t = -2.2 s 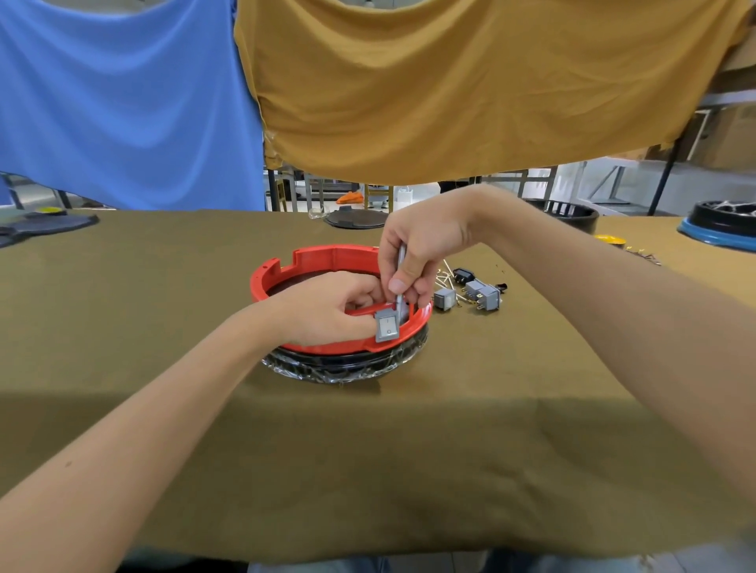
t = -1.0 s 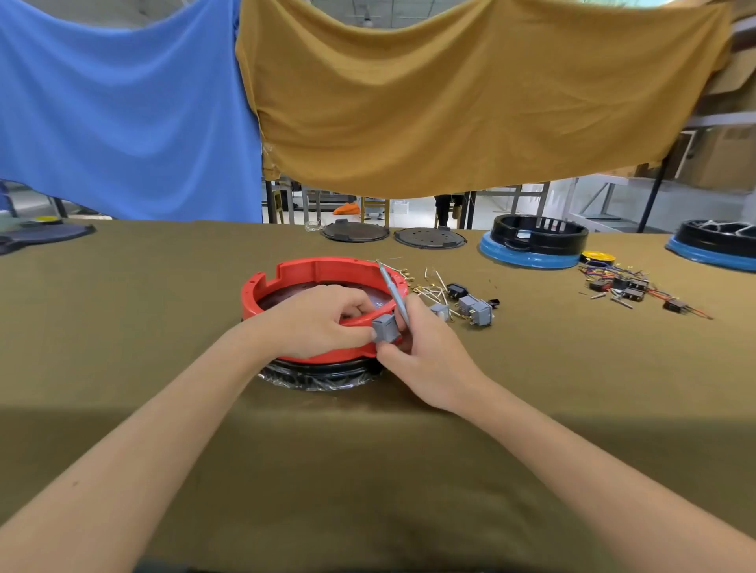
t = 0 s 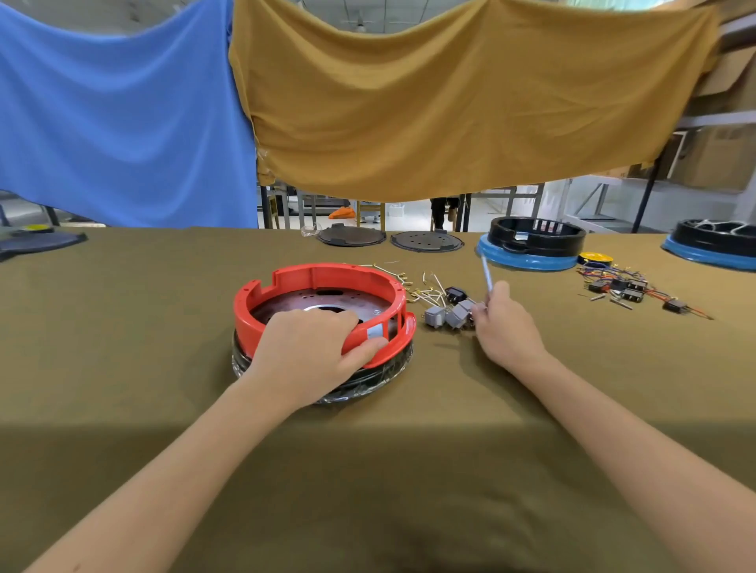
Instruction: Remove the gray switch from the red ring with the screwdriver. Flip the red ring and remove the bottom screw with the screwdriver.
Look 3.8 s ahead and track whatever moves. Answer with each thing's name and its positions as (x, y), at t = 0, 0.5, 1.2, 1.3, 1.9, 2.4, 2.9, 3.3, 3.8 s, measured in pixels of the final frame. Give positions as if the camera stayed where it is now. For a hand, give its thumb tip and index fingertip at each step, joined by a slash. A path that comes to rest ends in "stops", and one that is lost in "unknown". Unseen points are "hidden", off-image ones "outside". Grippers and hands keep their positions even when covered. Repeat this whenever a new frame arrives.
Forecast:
red ring with metal base plate: (324, 327) (325, 323) (341, 243) (344, 231) (336, 289) (336, 312) (349, 318) (357, 322) (368, 313)
thin gray metal tool: (488, 279) (471, 283) (459, 301) (461, 299) (469, 295) (505, 303) hidden hidden hidden
green and yellow screwdriver: hidden hidden (306, 279) (306, 279) (306, 279) hidden hidden hidden (289, 254)
left hand: (379, 335)/(331, 349) (384, 329)/(350, 332) (307, 153)/(284, 222) (270, 139)/(283, 187) (270, 269)/(301, 273) (242, 276)/(269, 338) (253, 283)/(265, 332) (286, 294)/(288, 317) (290, 285)/(283, 274)
right hand: (472, 299)/(486, 306) (470, 312)/(476, 310) (465, 301)/(461, 311) (467, 301)/(463, 311) (474, 298)/(467, 308) (508, 308)/(510, 298) (415, 264)/(423, 249) (436, 298)/(411, 266) (438, 277)/(418, 244)

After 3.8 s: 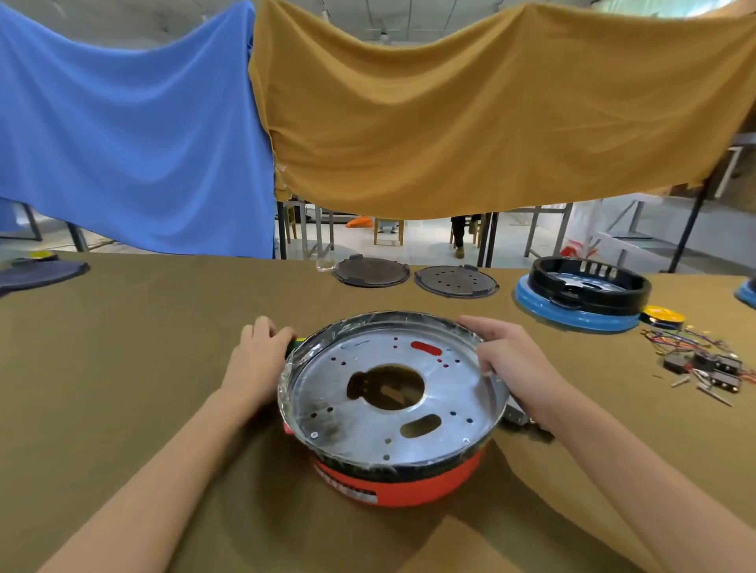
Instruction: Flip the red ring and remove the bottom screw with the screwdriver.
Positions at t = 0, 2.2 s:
red ring with metal base plate: (392, 404) (403, 418)
green and yellow screwdriver: (295, 343) (395, 265)
left hand: (298, 355)/(291, 338) (319, 369)/(338, 358)
right hand: (482, 365)/(456, 316) (396, 243)/(415, 245)

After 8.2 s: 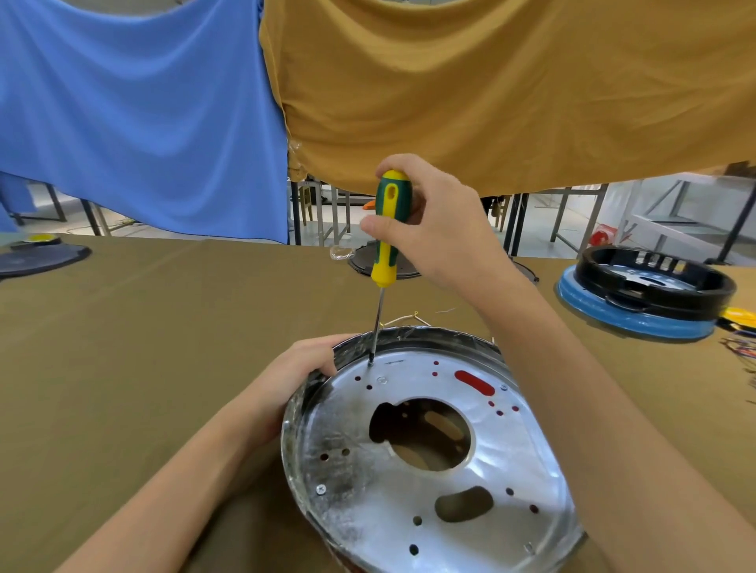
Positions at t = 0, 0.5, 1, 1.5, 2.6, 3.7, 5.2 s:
red ring with metal base plate: hidden hidden (429, 451) (428, 451) (433, 449) (433, 449) (386, 438)
green and yellow screwdriver: (386, 258) (398, 258) (396, 258) (399, 258) (403, 256) (433, 243) (435, 250)
right hand: (361, 212)/(375, 170) (388, 209)/(395, 162) (385, 211)/(384, 169) (372, 205)/(391, 176) (402, 195)/(396, 155) (435, 184)/(428, 153) (429, 184)/(435, 166)

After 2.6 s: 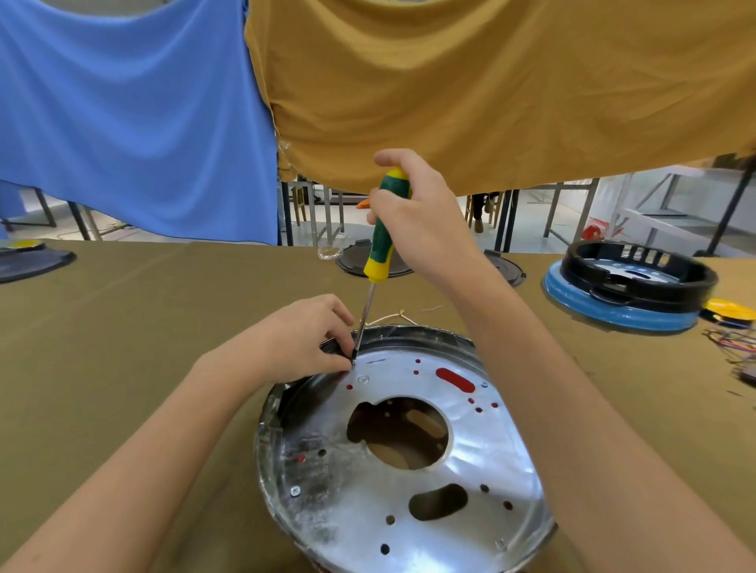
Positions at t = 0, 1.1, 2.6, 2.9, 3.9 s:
red ring with metal base plate: (404, 449) (404, 449) (362, 438) (403, 447) (406, 448)
green and yellow screwdriver: (380, 254) (409, 241) (412, 248) (409, 247) (396, 254)
left hand: (355, 360)/(356, 356) (293, 366)/(290, 372) (307, 334)/(311, 348) (308, 375)/(330, 358) (328, 361)/(360, 343)
right hand: (376, 193)/(370, 153) (408, 181)/(401, 151) (403, 182)/(409, 164) (404, 179)/(409, 161) (387, 198)/(390, 180)

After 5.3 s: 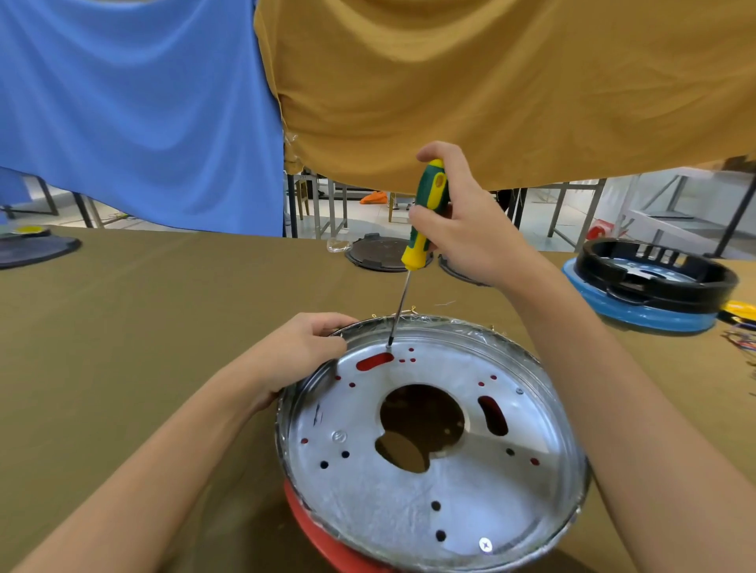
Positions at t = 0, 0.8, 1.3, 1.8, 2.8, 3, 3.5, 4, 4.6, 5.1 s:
green and yellow screwdriver: (418, 245) (406, 248) (423, 248) (402, 249) (408, 249) (423, 246) (413, 248) (420, 250) (417, 248) (406, 248)
right hand: (414, 203)/(414, 159) (403, 203)/(396, 172) (416, 201)/(415, 172) (384, 217)/(373, 169) (393, 211)/(390, 175) (417, 209)/(409, 174) (403, 207)/(400, 175) (415, 217)/(401, 174) (400, 215)/(394, 172) (395, 212)/(388, 174)

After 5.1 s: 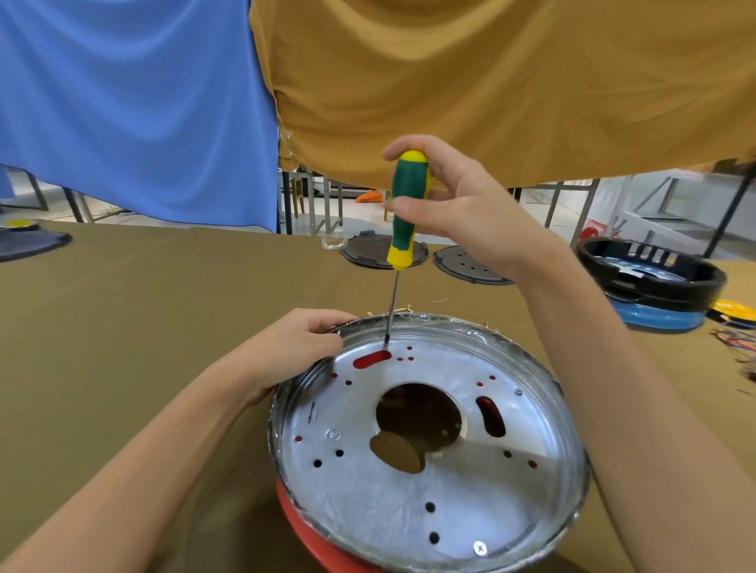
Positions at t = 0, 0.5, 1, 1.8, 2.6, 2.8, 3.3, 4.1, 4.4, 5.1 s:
green and yellow screwdriver: (402, 242) (401, 241) (406, 241) (418, 242) stops
left hand: (346, 346)/(379, 332) (345, 345)/(378, 334) (345, 347)/(378, 331) (345, 347)/(378, 333) (347, 351)/(370, 336) (349, 347)/(371, 323) (386, 341)/(395, 332) (390, 339)/(387, 339) stops
right hand: (390, 206)/(384, 168) (392, 190)/(386, 162) (386, 195)/(397, 171) (394, 185)/(398, 171) (407, 189)/(404, 155) (393, 179)/(404, 152) (415, 186)/(401, 148) (417, 187)/(405, 151) (397, 179)/(409, 153) (396, 178)/(401, 157)

